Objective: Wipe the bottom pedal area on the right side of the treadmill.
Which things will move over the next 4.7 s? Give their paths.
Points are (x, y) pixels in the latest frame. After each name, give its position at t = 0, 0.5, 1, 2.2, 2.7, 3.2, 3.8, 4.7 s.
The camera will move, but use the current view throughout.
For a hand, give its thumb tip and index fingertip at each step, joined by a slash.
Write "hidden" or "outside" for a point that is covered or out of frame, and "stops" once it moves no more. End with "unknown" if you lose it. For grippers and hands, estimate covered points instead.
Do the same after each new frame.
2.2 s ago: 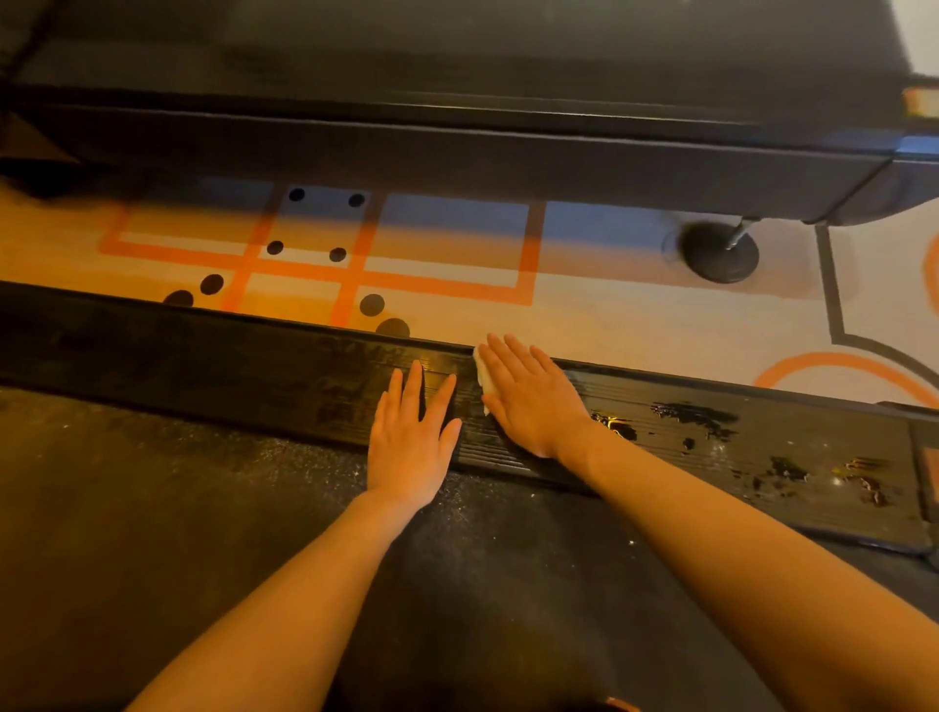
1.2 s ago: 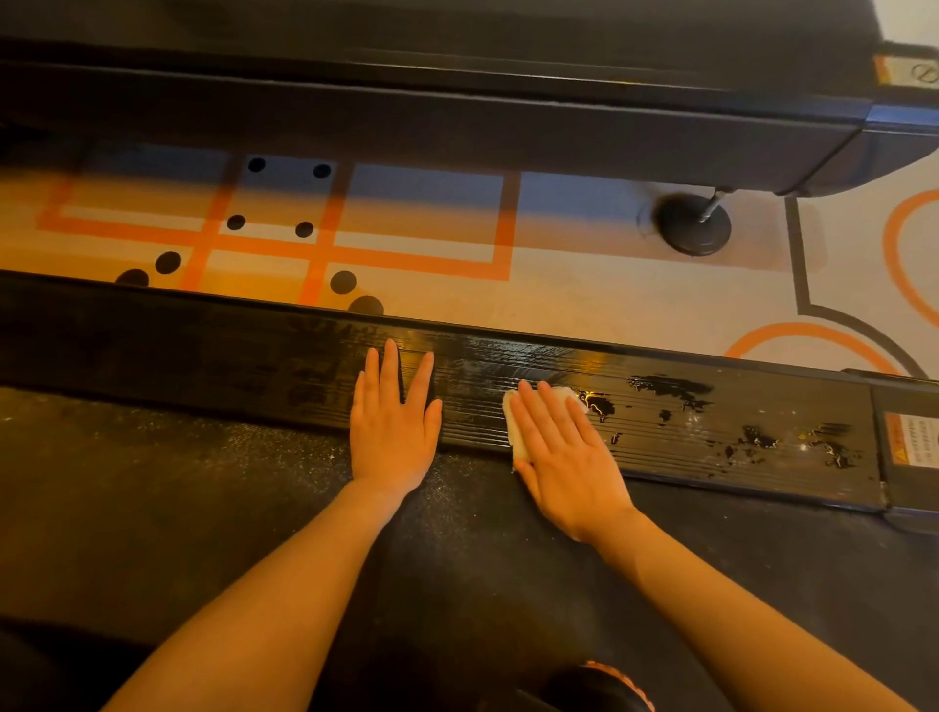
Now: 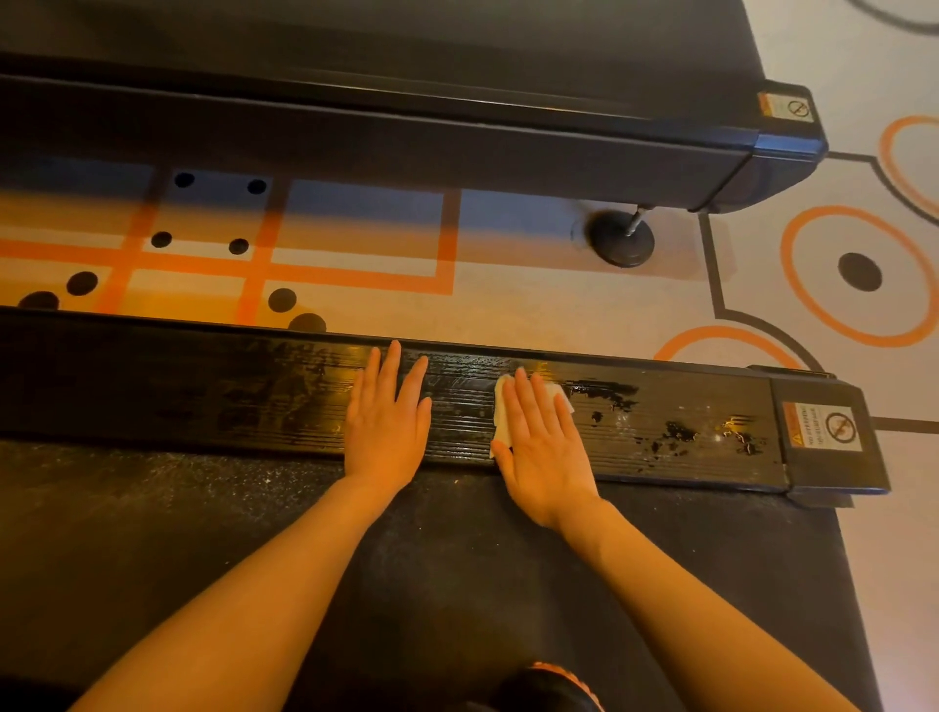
white cleaning wipe: (525, 407) (550, 402) (545, 431) (582, 372) (592, 403) (602, 445) (623, 422) (644, 405)
left hand: (422, 398)/(413, 357) (424, 397)/(412, 353) (470, 400)/(454, 355) (473, 399)/(454, 352) (470, 406)/(452, 360) (515, 404)/(507, 356) stops
right hand: (495, 437)/(510, 379) (519, 431)/(532, 376) (516, 467)/(531, 414) (554, 386)/(576, 341) (563, 418)/(588, 375) (573, 466)/(599, 421) (587, 435)/(623, 397) (613, 413)/(648, 378)

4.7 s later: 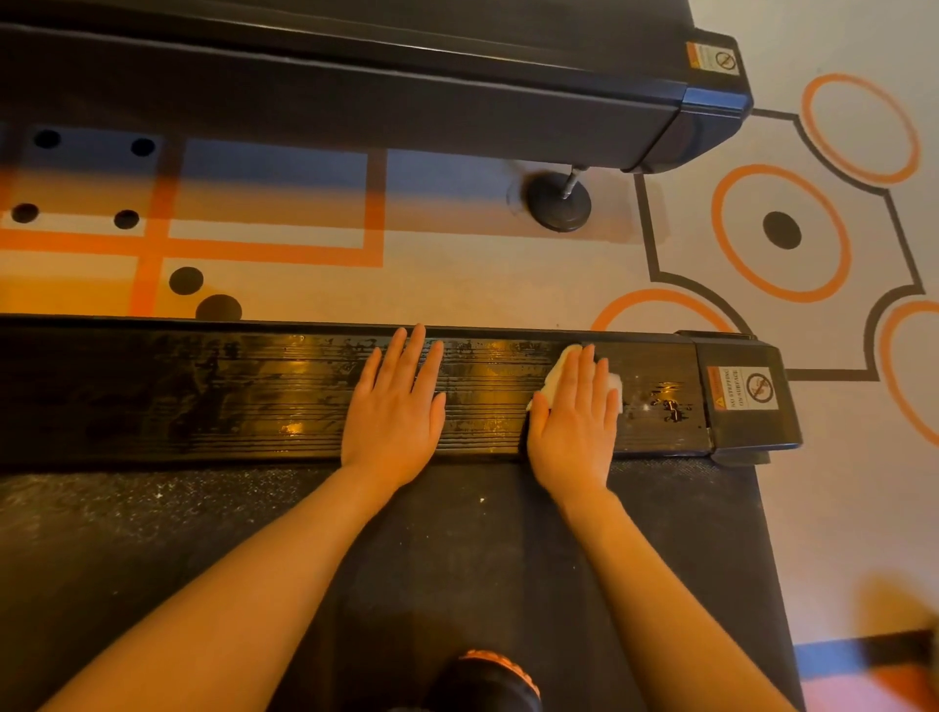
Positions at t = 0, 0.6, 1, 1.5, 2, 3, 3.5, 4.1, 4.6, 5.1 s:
white cleaning wipe: (574, 379) (588, 408) (594, 387) (621, 372) (623, 381) (644, 396) (657, 363) (667, 370) (619, 430) (476, 422)
left hand: (439, 392)/(426, 340) (439, 392)/(428, 341) (438, 391)/(427, 340) (440, 390)/(429, 336) (439, 389)/(427, 338) (439, 392)/(427, 344) (443, 390)/(429, 336) (443, 391)/(432, 338) (439, 392)/(428, 343) (408, 396)/(417, 343)
right hand: (543, 389)/(578, 350) (557, 421)/(596, 379) (561, 398)/(599, 359) (591, 377)/(627, 340) (594, 389)/(633, 351) (611, 403)/(656, 366) (634, 369)/(675, 336) (649, 378)/(689, 345) (589, 442)/(625, 397) (447, 457)/(458, 399)

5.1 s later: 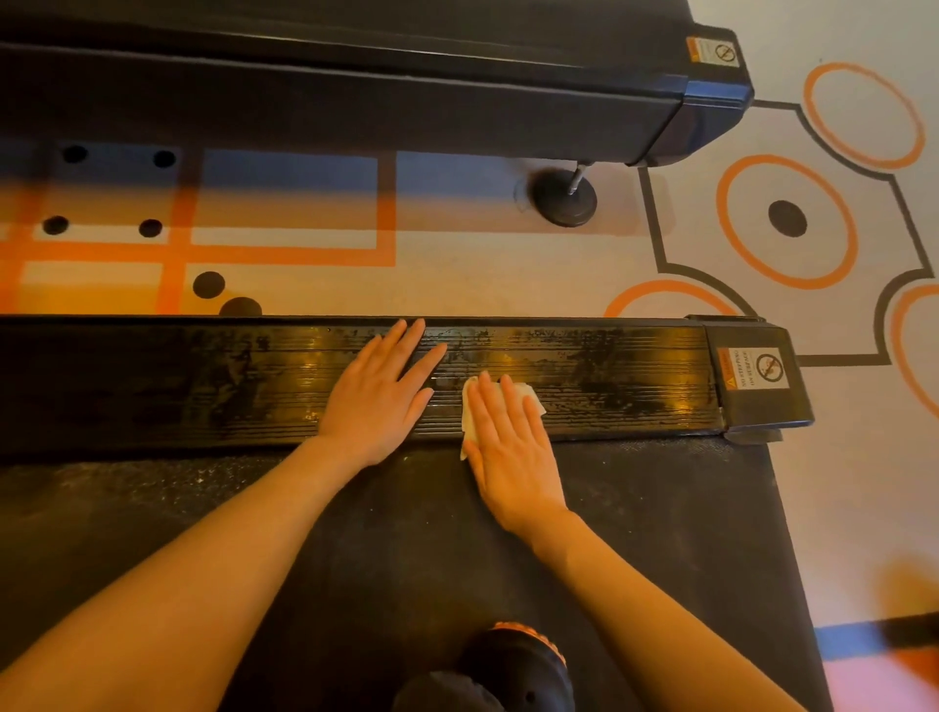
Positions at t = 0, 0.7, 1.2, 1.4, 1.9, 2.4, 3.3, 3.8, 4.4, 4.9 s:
white cleaning wipe: (494, 407) (578, 405) (664, 404) (693, 406) (650, 379) (472, 337) (640, 342) (716, 346) (728, 343) (745, 344)
left hand: (430, 383)/(436, 332) (421, 392)/(429, 347) (423, 390)/(427, 346) (423, 390)/(426, 346) (423, 386)/(427, 345) (424, 394)/(425, 346) (519, 369)/(522, 319) (628, 356)/(629, 309) (648, 374)/(649, 325) (644, 373)/(637, 333)
right hand: (468, 441)/(477, 385) (551, 434)/(566, 382) (637, 431)/(653, 381) (669, 428)/(687, 382) (630, 400)/(641, 354) (468, 354)/(464, 308) (622, 357)/(632, 313) (696, 363)/(713, 320) (708, 351)/(732, 318) (719, 351)/(746, 321)

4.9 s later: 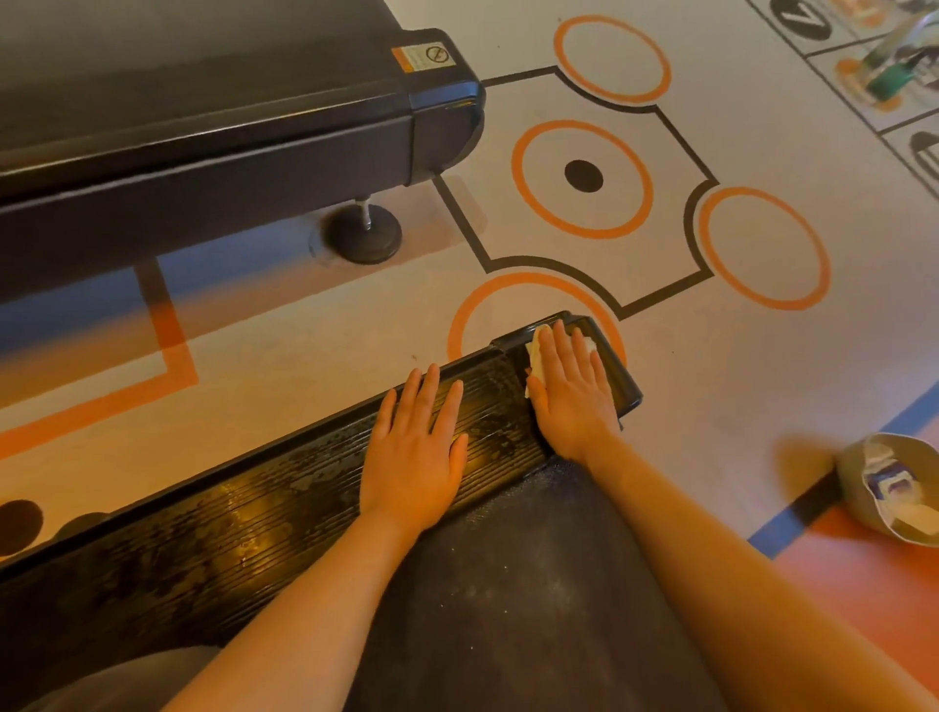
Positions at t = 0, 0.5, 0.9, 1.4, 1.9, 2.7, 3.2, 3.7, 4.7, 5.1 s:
white cleaning wipe: (552, 352) (569, 345) (579, 369) (600, 371) (577, 421) (539, 348) (563, 325) (574, 322) (581, 412) (587, 404)
right hand: (530, 371)/(546, 326) (548, 358)/(568, 319) (555, 387)/(578, 341) (585, 385)/(611, 346) (554, 436)/(570, 390) (529, 370)/(525, 326) (557, 339)/(548, 312) (563, 339)/(575, 303) (555, 420)/(595, 387) (561, 408)/(599, 378)

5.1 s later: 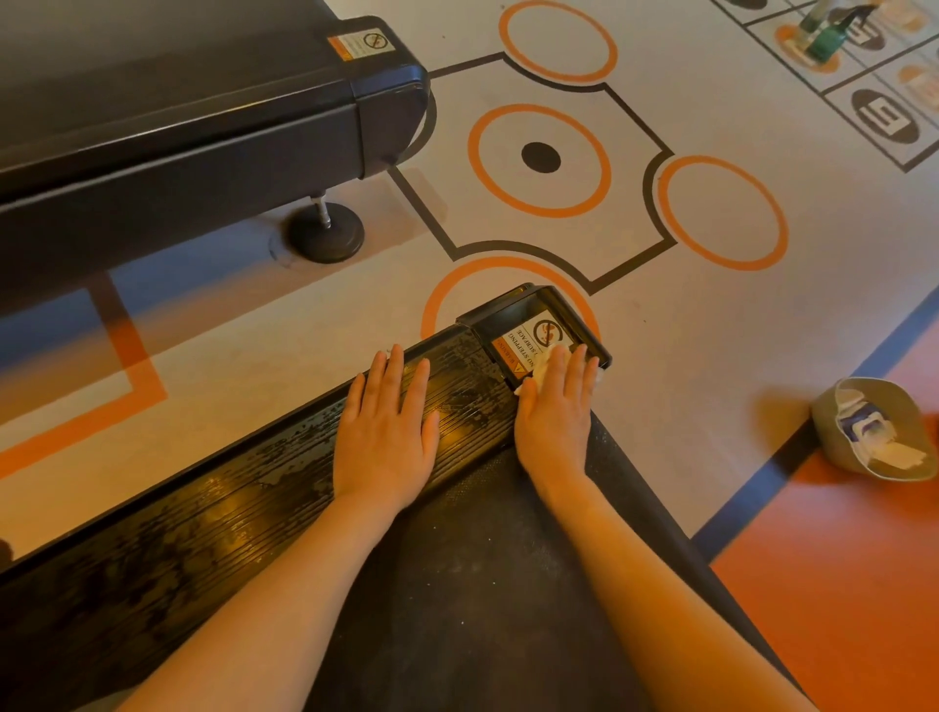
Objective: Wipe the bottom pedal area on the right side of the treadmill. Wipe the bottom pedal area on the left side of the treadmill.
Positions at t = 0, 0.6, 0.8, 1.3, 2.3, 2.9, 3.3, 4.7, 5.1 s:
white cleaning wipe: (556, 370) (492, 403) (397, 437) (96, 510) hidden hidden hidden hidden hidden
left hand: (433, 403)/(413, 359) (420, 407)/(406, 358) (353, 427)/(342, 379) outside unknown
right hand: (531, 376)/(565, 343) (480, 431)/(485, 387) (400, 489)/(395, 446) (103, 529)/(74, 490) unknown

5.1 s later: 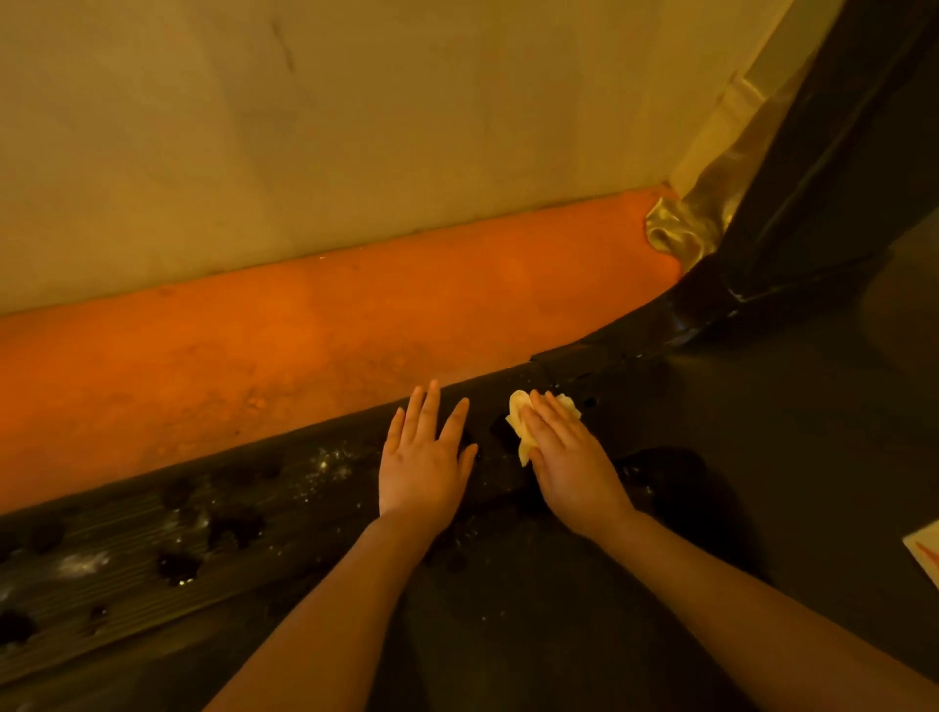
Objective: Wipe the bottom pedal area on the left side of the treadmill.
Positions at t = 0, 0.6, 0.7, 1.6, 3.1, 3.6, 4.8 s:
white cleaning wipe: (534, 418) (542, 428) (540, 420) (521, 374) (523, 414) (513, 439) (472, 384)
left hand: (474, 435)/(461, 384) (453, 463)/(432, 406) (457, 461)/(434, 404) (424, 477)/(406, 419) (404, 484)/(385, 425) stops
right hand: (529, 444)/(524, 394) (533, 471)/(526, 407) (532, 457)/(525, 394) (511, 411)/(505, 350) (507, 439)/(507, 389) (496, 472)/(494, 418) (455, 407)/(444, 378)

